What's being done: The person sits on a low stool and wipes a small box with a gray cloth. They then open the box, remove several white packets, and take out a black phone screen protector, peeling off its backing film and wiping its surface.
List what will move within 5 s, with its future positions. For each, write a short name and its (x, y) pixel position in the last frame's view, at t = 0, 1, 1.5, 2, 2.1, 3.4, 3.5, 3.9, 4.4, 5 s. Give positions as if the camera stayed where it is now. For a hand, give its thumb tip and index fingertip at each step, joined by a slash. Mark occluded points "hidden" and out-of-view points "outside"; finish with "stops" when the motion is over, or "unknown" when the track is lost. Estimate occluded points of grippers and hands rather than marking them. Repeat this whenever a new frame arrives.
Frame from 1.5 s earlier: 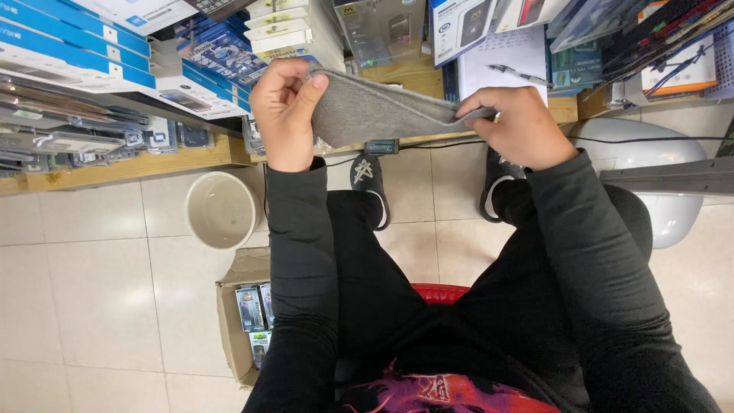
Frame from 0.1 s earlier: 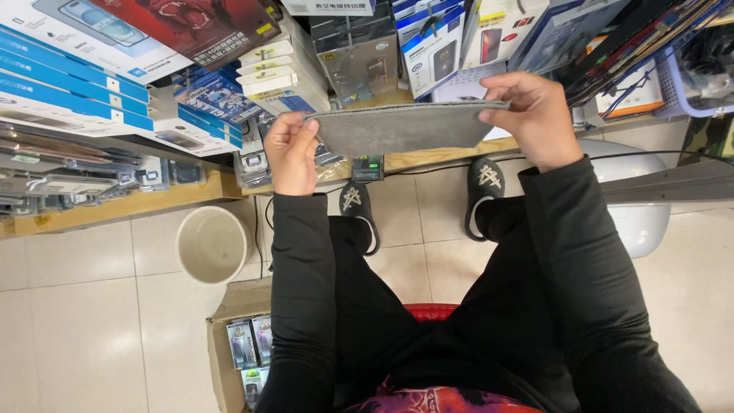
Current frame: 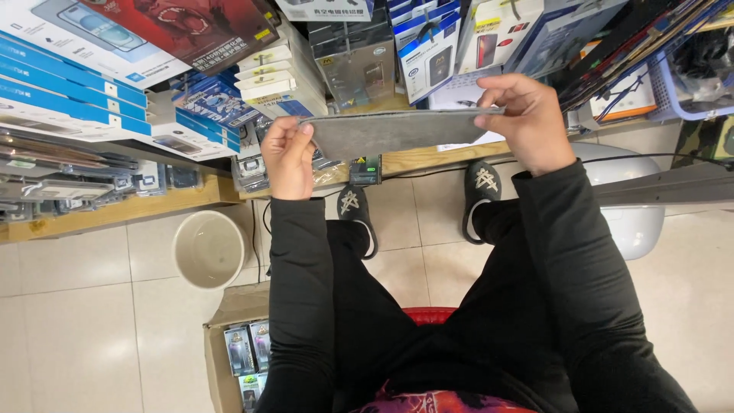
gray cloth: (396, 131) (405, 133) (404, 123) (402, 122) (405, 113) (408, 148) (408, 148) (406, 151) (399, 140) (390, 149)
left hand: (309, 127)/(301, 124) (311, 125)/(306, 127) (323, 118)/(317, 125) (325, 120)/(321, 126) (321, 122)/(316, 125) (406, 147)/(396, 141) (406, 148)/(396, 143) (406, 150)/(396, 140) (409, 153)/(392, 135) (368, 148)/(360, 136)
right hand: (471, 119)/(477, 87) (499, 102)/(513, 82) (481, 95)/(493, 94) (488, 95)/(500, 94) (493, 93)/(505, 89) (409, 149)/(414, 126) (408, 150)/(413, 126) (409, 150)/(415, 121) (416, 154)/(414, 116) (418, 160)/(423, 150)

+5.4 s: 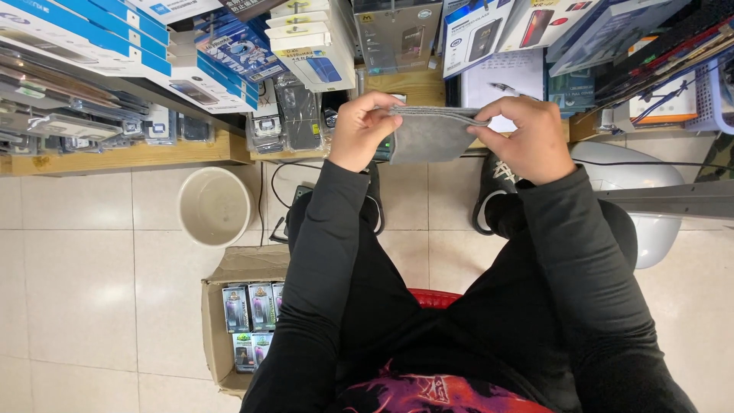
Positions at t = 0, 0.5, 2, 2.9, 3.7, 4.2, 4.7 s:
gray cloth: (432, 133) (452, 155) (419, 143) (467, 99) (417, 122) (424, 124) (511, 130)
screen protector box with shiny print: (387, 132) (387, 132) (387, 132) (387, 132) (387, 132) (387, 132) (358, 112)
left hand: (402, 119)/(401, 103) (429, 155)/(438, 134) (380, 93)/(370, 82) (455, 135)/(445, 121) (428, 121)/(413, 109) (443, 136)/(425, 118) (383, 121)/(361, 115)
right hand: (478, 126)/(479, 121) (464, 133)/(476, 106) (447, 119)/(432, 118) (521, 74)/(477, 65) (482, 107)/(513, 74) (423, 150)/(420, 105) (575, 112)/(543, 91)

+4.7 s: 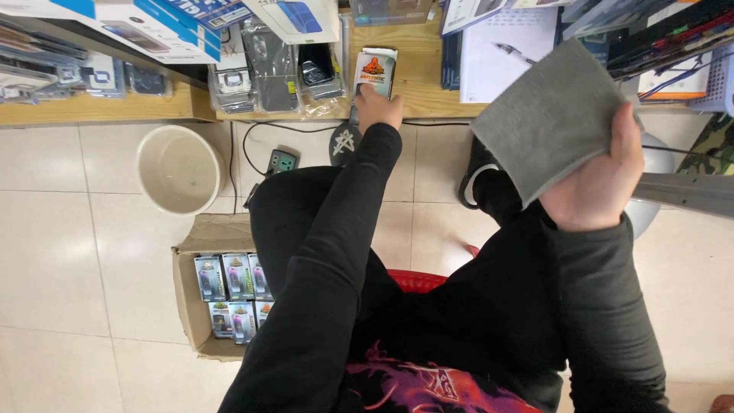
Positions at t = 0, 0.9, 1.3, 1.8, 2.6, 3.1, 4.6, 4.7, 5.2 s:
gray cloth: (548, 120) (570, 46) (495, 91) (488, 139) (472, 143) (450, 145) (469, 144) (487, 131) (516, 111)
screen protector box with shiny print: (373, 85) (468, 47) (461, 84) (443, 147) (444, 166) hidden hidden (448, 176) (449, 163)
left hand: (396, 96)/(372, 88) (488, 97)/(442, 28) (463, 92)/(444, 38) (438, 135)/(439, 96) (475, 178)/(476, 132) (463, 163)/(474, 132) (465, 179)/(473, 157) (464, 171)/(477, 144) (445, 144)/(442, 113)
right hand: (629, 105)/(592, 77) (647, 9)/outside (479, 119)/(495, 68) (482, 151)/(478, 108) (452, 188)/(446, 124) (426, 204)/(415, 143) (448, 193)/(434, 135) (466, 161)/(461, 108) (529, 120)/(496, 92)

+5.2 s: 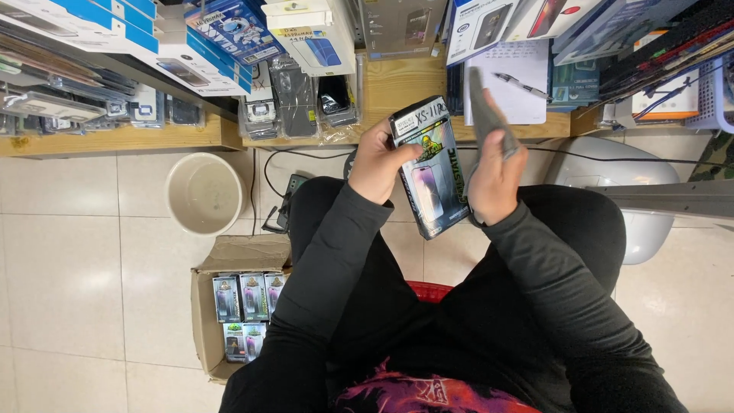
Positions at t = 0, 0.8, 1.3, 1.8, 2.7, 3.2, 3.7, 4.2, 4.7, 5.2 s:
gray cloth: (489, 115) (444, 137) (390, 206) (451, 141) (387, 211) (436, 141) (390, 204) (459, 173) (483, 145) (417, 228)
screen protector box with shiny print: (430, 168) (419, 199) (381, 130) (419, 167) (369, 130) (418, 198) (369, 128) (358, 134) (435, 163) (357, 126)
left hand: (426, 151)/(421, 121) (414, 122)/(437, 109) (331, 97)/(377, 79) (394, 114)/(410, 100) (318, 100)/(376, 75) (392, 128)/(418, 108) (315, 95)/(363, 72) (312, 93)/(333, 63) (416, 105)/(408, 97) (314, 96)/(344, 81)
right hand: (500, 123)/(469, 98) (414, 195)/(417, 127) (382, 268)/(359, 219) (469, 200)/(440, 123) (378, 265)/(360, 224) (414, 191)/(410, 131) (385, 260)/(358, 217) (507, 148)/(463, 126) (488, 172)/(475, 109) (435, 272)/(400, 219)

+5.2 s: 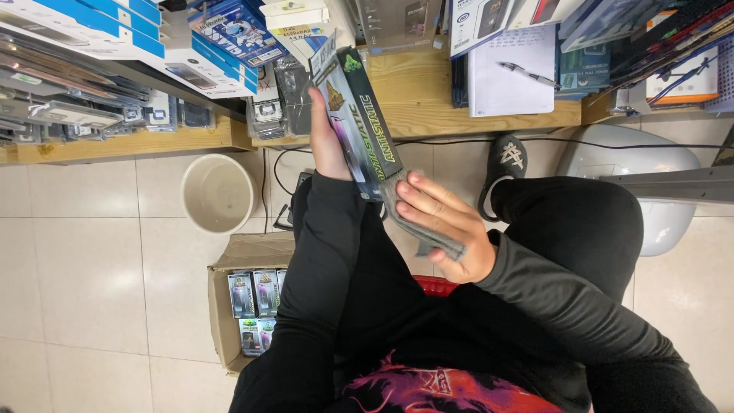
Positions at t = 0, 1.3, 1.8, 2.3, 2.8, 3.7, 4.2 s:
gray cloth: (413, 218) (432, 193) (470, 122) (425, 190) (429, 190) (447, 166) (461, 156)
screen protector box with shiny print: (357, 119) (358, 113) (432, 151) (352, 108) (360, 104) (409, 118) (416, 125)
left hand: (312, 91)/(343, 76) (301, 87)/(335, 69) (422, 129)/(415, 96) (313, 88)/(319, 74) (364, 103)/(336, 67) (387, 108)/(386, 83) (388, 113)/(381, 83)
right hand: (431, 261)/(397, 210) (434, 212)/(413, 162) (475, 149)/(472, 88) (448, 184)/(418, 148) (458, 151)/(442, 154) (460, 210)/(436, 143) (485, 194)/(454, 130)

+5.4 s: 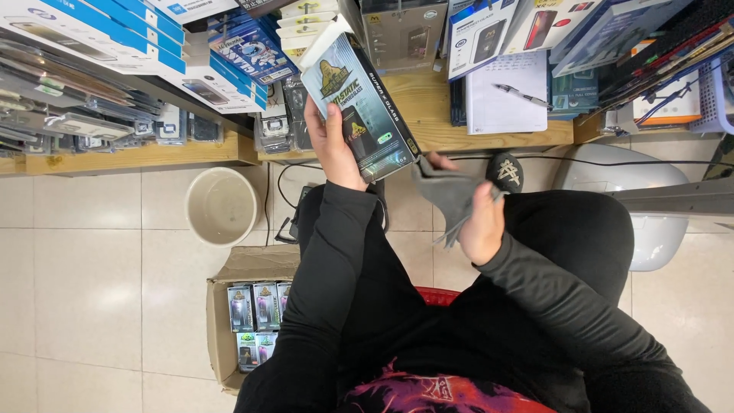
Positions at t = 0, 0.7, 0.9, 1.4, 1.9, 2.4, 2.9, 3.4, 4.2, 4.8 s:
gray cloth: (448, 198) (481, 150) (445, 183) (433, 191) (424, 178) (461, 138) (467, 141) (422, 188) (436, 149) (456, 135)
screen protector box with shiny print: (358, 106) (437, 146) (383, 117) (356, 110) (418, 126) (438, 168) (434, 165) (414, 127) (430, 160) (432, 168)
left hand: (327, 105)/(311, 88) (424, 146)/(398, 111) (366, 118)/(335, 97) (328, 112)/(349, 87) (390, 122)/(424, 117) (419, 149)/(448, 142) (424, 153)/(447, 131) (381, 119)/(418, 116) (403, 132)/(420, 115) (424, 153)/(445, 130)
right hand: (488, 181)/(434, 160) (499, 165)/(474, 107) (450, 190)/(435, 146) (453, 176)/(443, 173) (401, 223)/(390, 175) (436, 193)/(432, 130) (432, 193)/(436, 128) (402, 242)/(383, 192) (419, 206)/(405, 143) (437, 175)/(446, 112)

